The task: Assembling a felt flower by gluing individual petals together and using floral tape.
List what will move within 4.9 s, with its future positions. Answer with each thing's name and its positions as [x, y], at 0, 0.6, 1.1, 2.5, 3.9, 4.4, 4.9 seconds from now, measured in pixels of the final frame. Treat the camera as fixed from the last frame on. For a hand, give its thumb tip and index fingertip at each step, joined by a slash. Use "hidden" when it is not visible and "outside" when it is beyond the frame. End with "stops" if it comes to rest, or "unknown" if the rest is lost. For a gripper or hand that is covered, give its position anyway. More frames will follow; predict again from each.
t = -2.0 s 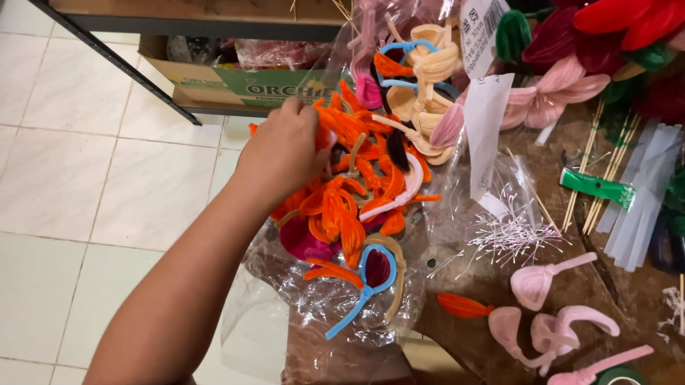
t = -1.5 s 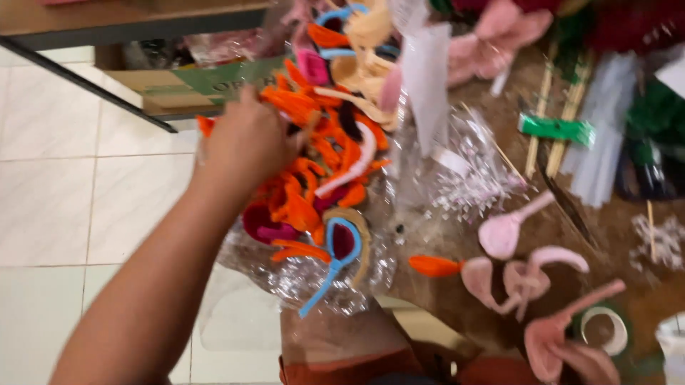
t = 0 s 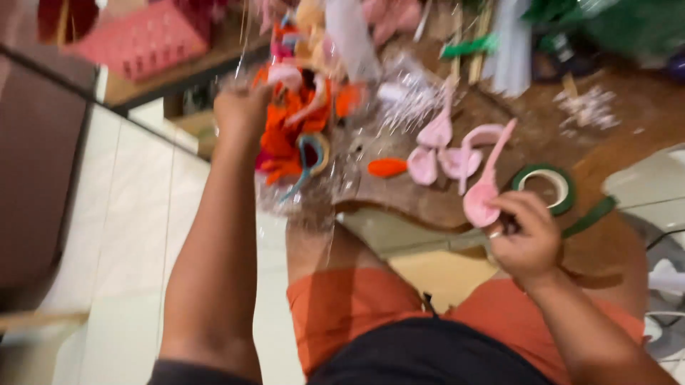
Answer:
light pink felt petal: [283, 76] [343, 165] [449, 204] [487, 238] [497, 229] [501, 246] [497, 263]
dusty pink felt petal: [483, 201] [421, 105] [308, 111] [295, 78] [310, 90] stops
orange felt petal: [347, 101] [372, 143] stops
left hand: [266, 95]/[259, 108] [307, 183]/[307, 184] [421, 233]/[418, 229] [285, 86]/[296, 60] [483, 251]/[501, 250] [498, 272]/[508, 265] [495, 278]/[489, 270]
right hand: [485, 209]/[485, 204] [405, 120]/[401, 112] [477, 207]/[475, 183] [505, 255]/[515, 240] [522, 222]/[504, 211] [490, 248]/[492, 221] [479, 263]/[468, 239]

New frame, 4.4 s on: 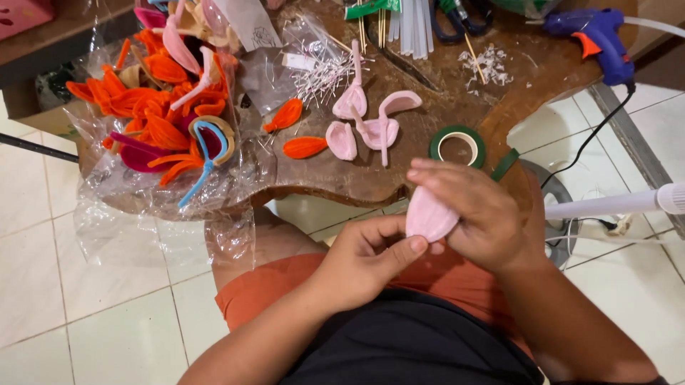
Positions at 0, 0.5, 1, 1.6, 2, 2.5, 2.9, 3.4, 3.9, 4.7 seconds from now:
light pink felt petal: [430, 214] [428, 232] [429, 228] [418, 227] [420, 223] [420, 222] [409, 215] [413, 221] [412, 210] [414, 197]
left hand: [430, 241]/[439, 232] [428, 246]/[422, 239] [427, 242]/[427, 220] [424, 245]/[424, 243] [421, 249]/[421, 245] [421, 250]/[415, 260] [413, 242]/[406, 256] [415, 247]/[416, 243] [411, 228]/[414, 235] [413, 237]/[413, 222]
right hand: [420, 217]/[419, 190] [411, 237]/[398, 212] [404, 228]/[409, 203] [402, 218]/[386, 204] [412, 211]/[406, 187] [430, 194]/[426, 159] [413, 226]/[412, 213] [409, 225]/[411, 215] [407, 214]/[411, 204] [436, 185]/[412, 169]

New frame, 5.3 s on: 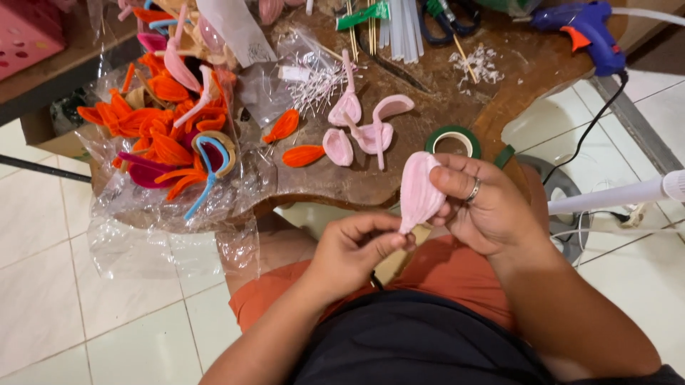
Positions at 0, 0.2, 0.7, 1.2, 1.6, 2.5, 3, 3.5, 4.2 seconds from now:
light pink felt petal: [421, 189] [418, 194] [416, 203] [435, 212] [450, 218] [420, 210] [425, 159] [418, 151] [418, 151]
light pink felt petal: [392, 106] [392, 106] [392, 106] [392, 106] [392, 106] [392, 106] [392, 106] [386, 106] [355, 54]
orange felt petal: [303, 156] [303, 156] [303, 156] [303, 156] [303, 156] [303, 156] [303, 156] [303, 147] [293, 145]
left hand: [409, 241]/[410, 225] [408, 238]/[411, 232] [408, 239]/[408, 240] [420, 252]/[421, 239] [431, 257]/[432, 242] [407, 248]/[406, 231] [413, 184]/[412, 179] [387, 154]/[365, 155] [356, 108]/[360, 112]
right hand: [435, 175]/[419, 173] [433, 174]/[418, 173] [425, 186]/[408, 184] [436, 218]/[429, 213] [424, 199]/[395, 221] [446, 179]/[395, 191] [555, 154]/[533, 144] [453, 171]/[452, 154] [467, 175]/[468, 161]

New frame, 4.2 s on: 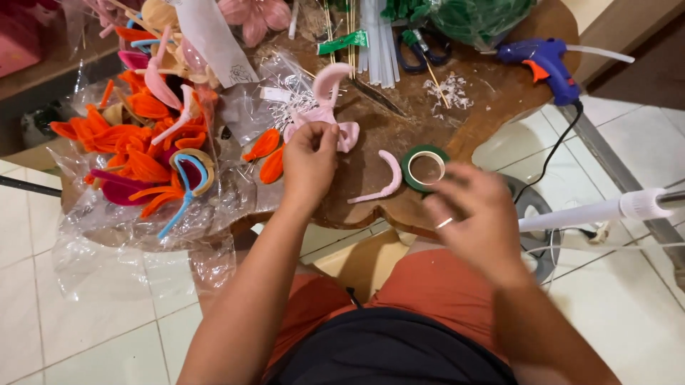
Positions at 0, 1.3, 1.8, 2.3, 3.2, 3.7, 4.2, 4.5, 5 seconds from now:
light pink felt petal: [330, 81] [404, 200] [386, 221] [392, 254] [392, 266] [359, 171] stops
light pink felt petal: [346, 136] [346, 136] [346, 136] [346, 136] [346, 136] [346, 136] [340, 122] hidden hidden
left hand: [331, 131]/[335, 135] [376, 234]/[363, 235] [378, 245]/[383, 235] [374, 271]/[384, 265] [376, 282]/[380, 279] [359, 189]/[358, 182] [333, 133]/[335, 127] [390, 229]/[405, 215] [397, 286]/[412, 275]
right hand: [436, 196]/[437, 183] [437, 177]/[413, 157] [418, 216]/[385, 173] [401, 236]/[390, 208] [417, 243]/[386, 227] [467, 170]/[466, 172] [431, 180]/[433, 177] [434, 206]/[462, 153] [408, 260]/[387, 222]

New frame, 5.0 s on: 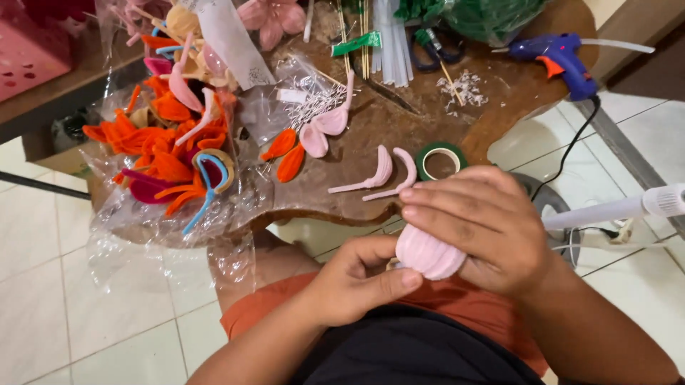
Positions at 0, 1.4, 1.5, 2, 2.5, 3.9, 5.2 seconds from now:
light pink felt petal: [430, 252] [443, 237] [445, 236] [443, 234] [437, 246] [410, 246] [401, 232]
left hand: [415, 277]/[429, 267] [414, 248]/[428, 229] [413, 251]/[423, 226] [418, 253]/[428, 251] [425, 263]/[432, 251] [414, 250]/[415, 252] [410, 259]/[416, 244]
right hand: [426, 249]/[406, 213] [434, 276]/[407, 229] [442, 270]/[415, 231] [468, 235]/[442, 202] [474, 211]/[440, 210] [413, 241]/[394, 227] [415, 246]/[398, 209]

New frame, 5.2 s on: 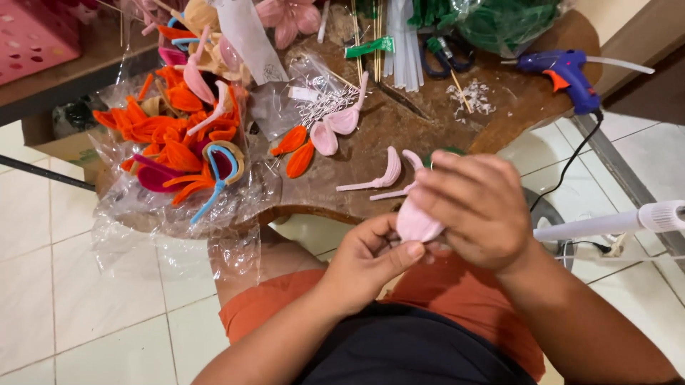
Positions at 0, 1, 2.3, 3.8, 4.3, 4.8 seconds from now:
light pink felt petal: [391, 168] [391, 168] [396, 156] [444, 275] [376, 184] [395, 155]
light pink felt petal: [420, 218] [410, 211] [367, 142] stops
left hand: [420, 250]/[426, 236] [415, 244]/[406, 226] [384, 174]/[382, 167] [425, 275]/[432, 276] [377, 207]/[373, 185] [420, 183]/[412, 169]
right hand: [428, 236]/[412, 198] [406, 228]/[399, 196] [477, 158]/[466, 154] [450, 279]/[438, 264] [449, 160]/[451, 147] [479, 142]/[474, 131]

